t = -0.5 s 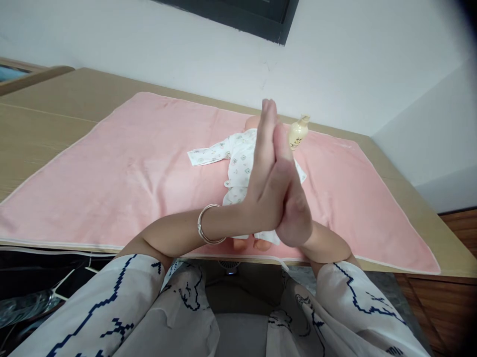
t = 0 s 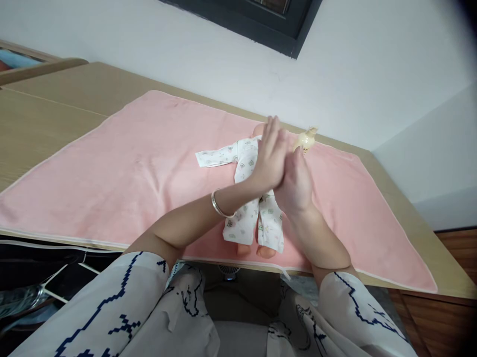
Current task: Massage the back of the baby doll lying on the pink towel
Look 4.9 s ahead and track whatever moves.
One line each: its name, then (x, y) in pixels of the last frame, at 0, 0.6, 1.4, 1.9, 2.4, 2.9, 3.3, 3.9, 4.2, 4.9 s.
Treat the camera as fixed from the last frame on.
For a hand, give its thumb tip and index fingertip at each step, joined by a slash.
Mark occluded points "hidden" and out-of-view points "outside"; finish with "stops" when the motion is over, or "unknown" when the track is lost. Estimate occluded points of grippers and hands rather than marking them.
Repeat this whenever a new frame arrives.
baby doll in white patterned pajamas: (252, 177) (256, 184) stops
left hand: (284, 128)/(284, 111) (246, 127)/(255, 134) (254, 139)/(259, 142) (254, 140)/(260, 143) (257, 148)/(259, 143) (263, 151)/(261, 147) (262, 150)/(256, 140) (261, 151)/(260, 140) (263, 153)/(263, 142) (263, 154)/(265, 142)
right hand: (302, 144)/(275, 120) (260, 157)/(254, 147) (266, 149)/(267, 142) (269, 149)/(271, 143) (271, 148)/(271, 145) (272, 149)/(268, 151) (271, 153)/(268, 157) (269, 153)/(267, 159) unknown

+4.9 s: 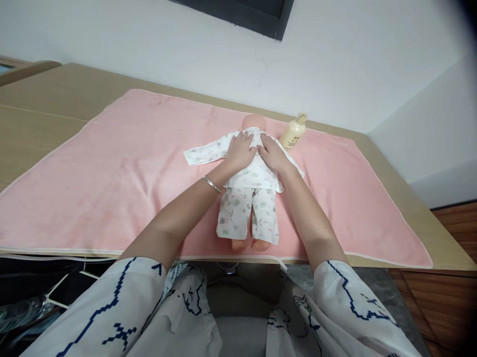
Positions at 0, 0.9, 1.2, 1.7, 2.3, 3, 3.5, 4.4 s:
right hand: (258, 147)/(257, 136) (252, 154)/(251, 141) (259, 143)/(258, 134) (258, 145)/(255, 141) (257, 144)/(257, 135) (262, 141)/(257, 140) (260, 145)/(256, 152) (265, 141)/(261, 136)

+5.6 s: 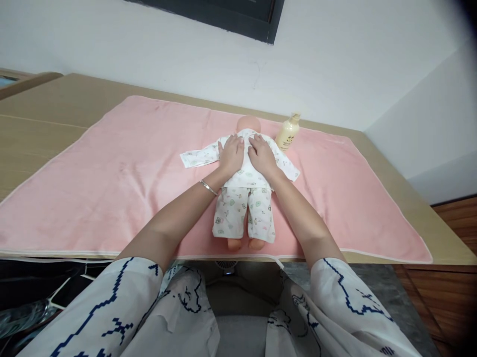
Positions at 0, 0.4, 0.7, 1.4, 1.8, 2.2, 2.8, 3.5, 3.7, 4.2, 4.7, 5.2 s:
left hand: (241, 140)/(244, 137) (242, 140)/(245, 137) (243, 138)/(246, 137) (268, 104)/(279, 113) (276, 102)/(285, 114) (246, 102)/(267, 112) unknown
right hand: (251, 147)/(246, 139) (250, 147)/(246, 137) (252, 146)/(247, 136) (286, 123)/(295, 104) (287, 123)/(289, 110) (251, 123)/(250, 109) (263, 128)/(255, 103) (248, 151)/(242, 117) (273, 143)/(260, 108) (270, 166)/(260, 123) (252, 184)/(239, 138) (236, 156)/(230, 134)

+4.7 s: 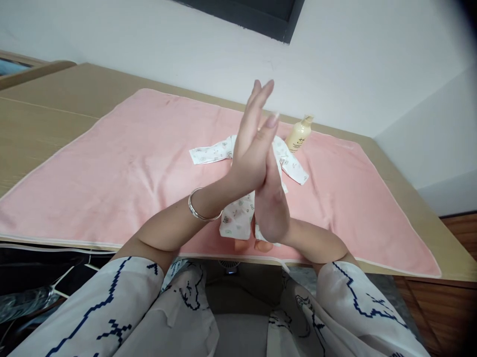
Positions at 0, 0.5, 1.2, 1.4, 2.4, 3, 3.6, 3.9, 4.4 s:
baby doll in white patterned pajamas: (247, 199) (247, 199) (254, 180) stops
left hand: (275, 112)/(284, 81) (252, 100)/(261, 98) (249, 136)/(250, 132) (249, 137)/(250, 134) (250, 140)/(251, 137) (254, 145)/(251, 137) (251, 147)/(255, 140) (250, 147)/(252, 136) (254, 147)/(257, 143)
right hand: (276, 186)/(260, 137) (255, 156)/(249, 133) (253, 153)/(246, 142) (260, 147)/(263, 136) (255, 150)/(251, 139) (266, 142)/(268, 137) (266, 145)/(264, 137) (263, 147)/(262, 149) (263, 146)/(264, 138)

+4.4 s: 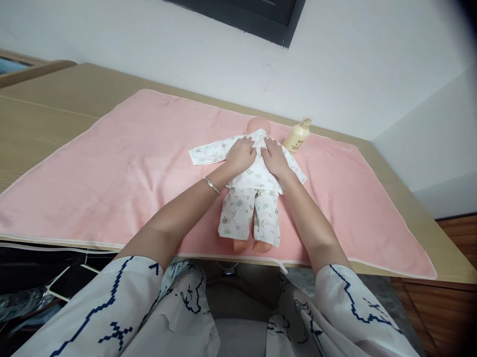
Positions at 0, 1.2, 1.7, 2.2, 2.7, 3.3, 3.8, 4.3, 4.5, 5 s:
left hand: (253, 149)/(257, 144) (255, 147)/(251, 137) (255, 147)/(255, 143) (254, 147)/(252, 141) (254, 148)/(249, 138) (253, 148)/(251, 139) (253, 147)/(252, 139) (253, 147)/(252, 139) (253, 147)/(251, 139) (257, 150)/(256, 140)
right hand: (263, 148)/(263, 139) (261, 147)/(261, 143) (261, 146)/(264, 140) (260, 149)/(259, 150) (259, 149)/(263, 144) (259, 147)/(263, 138) (259, 146)/(264, 138) (260, 146)/(263, 138) (260, 147)/(264, 138) (263, 147)/(263, 142)

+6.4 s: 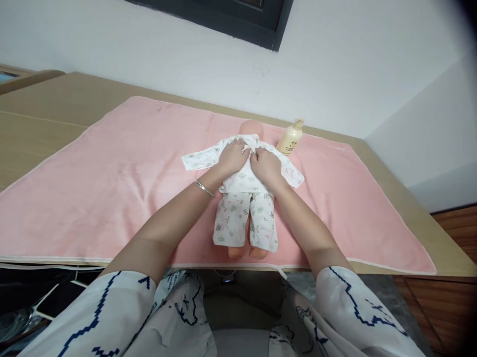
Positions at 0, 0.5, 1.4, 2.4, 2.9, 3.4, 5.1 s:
left hand: (248, 149)/(248, 144) (247, 148)/(245, 140) (244, 149)/(244, 142) (273, 107)/(281, 118) (250, 111)/(263, 108) (271, 128)/(286, 115) (259, 114)/(274, 55)
right hand: (254, 152)/(253, 154) (255, 146)/(256, 136) (255, 151)/(254, 137) (287, 117)/(289, 109) (240, 130)/(241, 112) (270, 133)/(276, 97) unknown

